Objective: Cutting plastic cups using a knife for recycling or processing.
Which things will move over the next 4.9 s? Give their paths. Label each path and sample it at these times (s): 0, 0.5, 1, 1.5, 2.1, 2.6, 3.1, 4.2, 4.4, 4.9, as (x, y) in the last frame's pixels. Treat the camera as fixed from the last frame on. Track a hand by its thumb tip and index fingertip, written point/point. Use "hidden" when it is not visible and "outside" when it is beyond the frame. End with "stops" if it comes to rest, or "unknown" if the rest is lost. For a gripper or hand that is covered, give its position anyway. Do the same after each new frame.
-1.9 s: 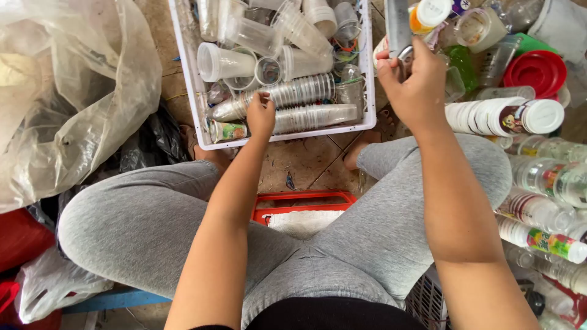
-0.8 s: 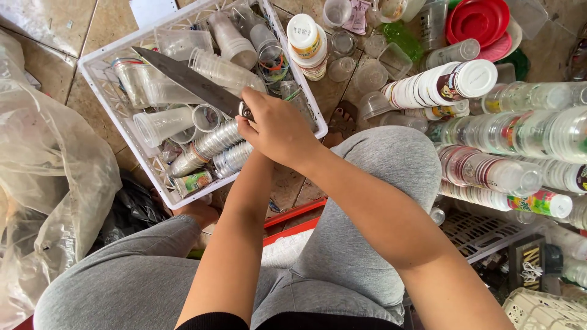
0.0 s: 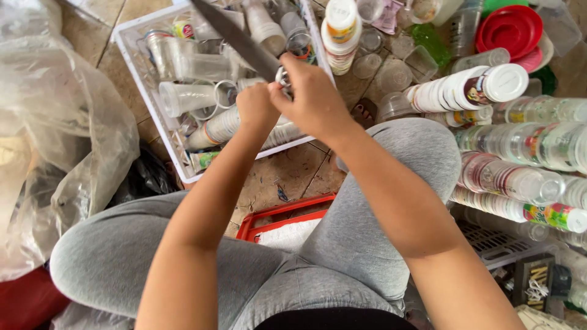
kitchen knife with dark handle: (248, 48) (375, 41) (388, 40) (450, 44) (438, 47) (428, 43) (414, 47) (360, 58) (359, 60) (325, 80)
clear plastic cup: hidden (315, 92) (329, 91) (362, 71) (349, 71) (329, 60) (317, 54) (294, 65) (268, 59) (238, 62)
left hand: (279, 90)/(267, 98) (292, 89)/(294, 74) (337, 128)/(323, 51) (326, 108)/(298, 45) (314, 64)/(328, 59) (322, 81)/(289, 37) (335, 80)/(276, 36) (247, 36)/(287, 38) (202, 37)/(239, 2) (173, 33)/(208, 0)
right hand: (275, 89)/(279, 72) (338, 78)/(354, 51) (344, 72)/(373, 68) (401, 49)/(439, 49) (383, 55)/(417, 59) (382, 64)/(412, 56) (363, 79)/(397, 68) (366, 83)/(349, 89) (376, 87)/(365, 98) (355, 99)/(352, 91)

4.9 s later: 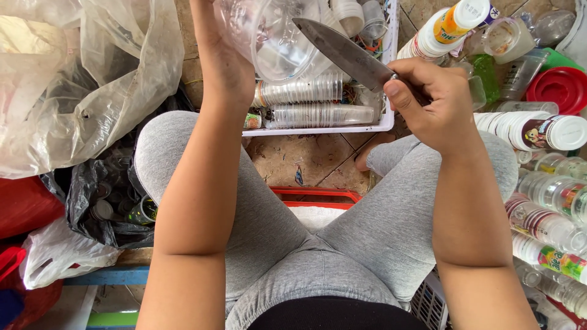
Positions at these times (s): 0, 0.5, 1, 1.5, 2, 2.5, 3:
kitchen knife with dark handle: (358, 62) (353, 65) (344, 63) (357, 54) (357, 53) (354, 53) (351, 54)
clear plastic cup: (271, 33) (285, 36) (285, 35) (293, 39) stops
left hand: outside outside outside outside outside outside outside/(256, 29)
right hand: (387, 86)/(384, 77) (384, 87)/(381, 75) (369, 86)/(361, 77) (381, 78)/(377, 70) (384, 79)/(379, 72) (381, 78)/(376, 72) (380, 79)/(373, 75)

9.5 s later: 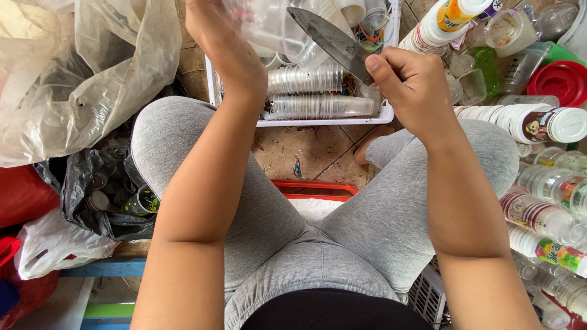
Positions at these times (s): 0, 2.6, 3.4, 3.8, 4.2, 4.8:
kitchen knife with dark handle: (342, 49) (344, 56) (436, 25) (445, 16) (435, 15) (444, 12)
clear plastic cup: (275, 20) hidden (282, 8) (343, 20) (343, 23) (372, 56)
right hand: (369, 61)/(374, 87) (368, 66)/(371, 94) (459, 25)/(419, 41) (427, 39)/(425, 30) (411, 50)/(418, 36) (411, 66)/(422, 22)

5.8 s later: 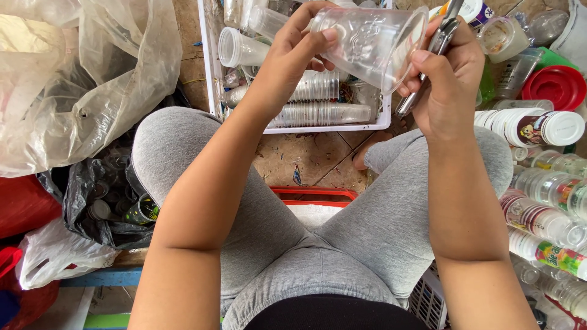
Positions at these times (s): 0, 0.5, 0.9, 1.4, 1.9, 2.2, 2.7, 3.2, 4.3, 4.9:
kitchen knife with dark handle: (449, 20) (445, 22) (441, 21) (438, 19) (439, 26) (424, 23) (361, 33) (359, 34) (351, 52) (350, 51)
clear plastic cup: (369, 44) (371, 45) (368, 42) (360, 47) (374, 33) (329, 7) (287, 20) (288, 23) (282, 27) (284, 26)
left hand: (328, 38)/(340, 16) (335, 39)/(339, 13) (325, 28)/(341, 32) (312, 15)/(321, 56) (338, 67)/(328, 4) (281, 2)/outside outside outside outside/(236, 18) outside/(239, 18)
right hand: (421, 54)/(429, 32) (413, 54)/(425, 43) (416, 56)/(420, 39) (400, 64)/(416, 44) (414, 51)/(422, 33) (440, 40)/(403, 37) (391, 62)/(378, 58) (384, 60)/(383, 57) (379, 74)/(376, 66) (379, 72)/(377, 66)

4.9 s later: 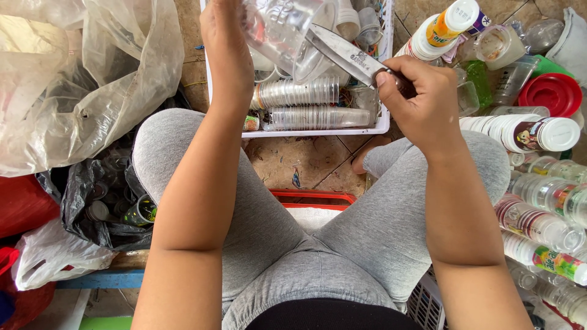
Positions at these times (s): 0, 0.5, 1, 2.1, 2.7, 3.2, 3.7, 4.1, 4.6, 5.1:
kitchen knife with dark handle: (353, 58) (355, 57) (356, 56) (358, 49) (354, 57) (433, 46) (423, 50) (422, 54) (430, 55) (435, 46)
clear plastic cup: (289, 33) (293, 36) (292, 34) (293, 34) (291, 36) (303, 34) (338, 68) (348, 73) (336, 61) (309, 40)
left hand: outside/(245, 24) outside/(250, 28) outside/(273, 0) outside/(256, 9) outside/(253, 14) (240, 10)/(268, 16) (284, 55)/(304, 28) (302, 63)/(310, 29) (288, 48)/(300, 18) (243, 15)/(264, 24)
right hand: (381, 79)/(379, 72) (380, 77)/(380, 72) (379, 78)/(377, 72) (385, 73)/(382, 67) (381, 77)/(379, 70) (383, 84)/(392, 47) (373, 84)/(378, 68) (377, 78)/(380, 74) (395, 62)/(391, 64) (398, 57)/(406, 62)

